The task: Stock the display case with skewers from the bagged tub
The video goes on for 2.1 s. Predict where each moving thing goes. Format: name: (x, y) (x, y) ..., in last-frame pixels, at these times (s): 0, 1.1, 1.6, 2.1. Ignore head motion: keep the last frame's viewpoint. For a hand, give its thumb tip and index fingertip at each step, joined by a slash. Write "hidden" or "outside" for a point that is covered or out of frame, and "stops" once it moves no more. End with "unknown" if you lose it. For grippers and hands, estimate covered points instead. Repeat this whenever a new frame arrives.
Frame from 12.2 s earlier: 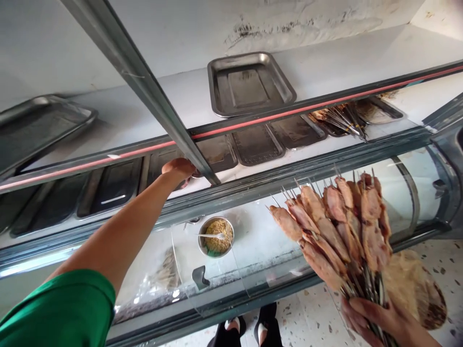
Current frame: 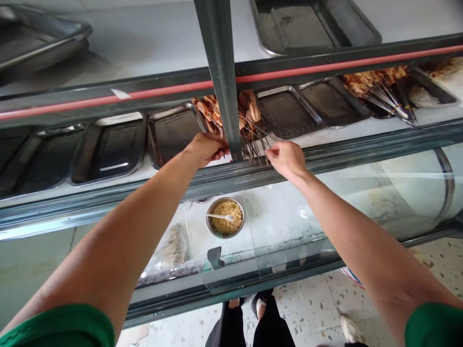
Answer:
right hand: (268, 150)/(270, 153) (261, 149)/(267, 151) (260, 129)/(261, 133) (258, 133)/(266, 133)

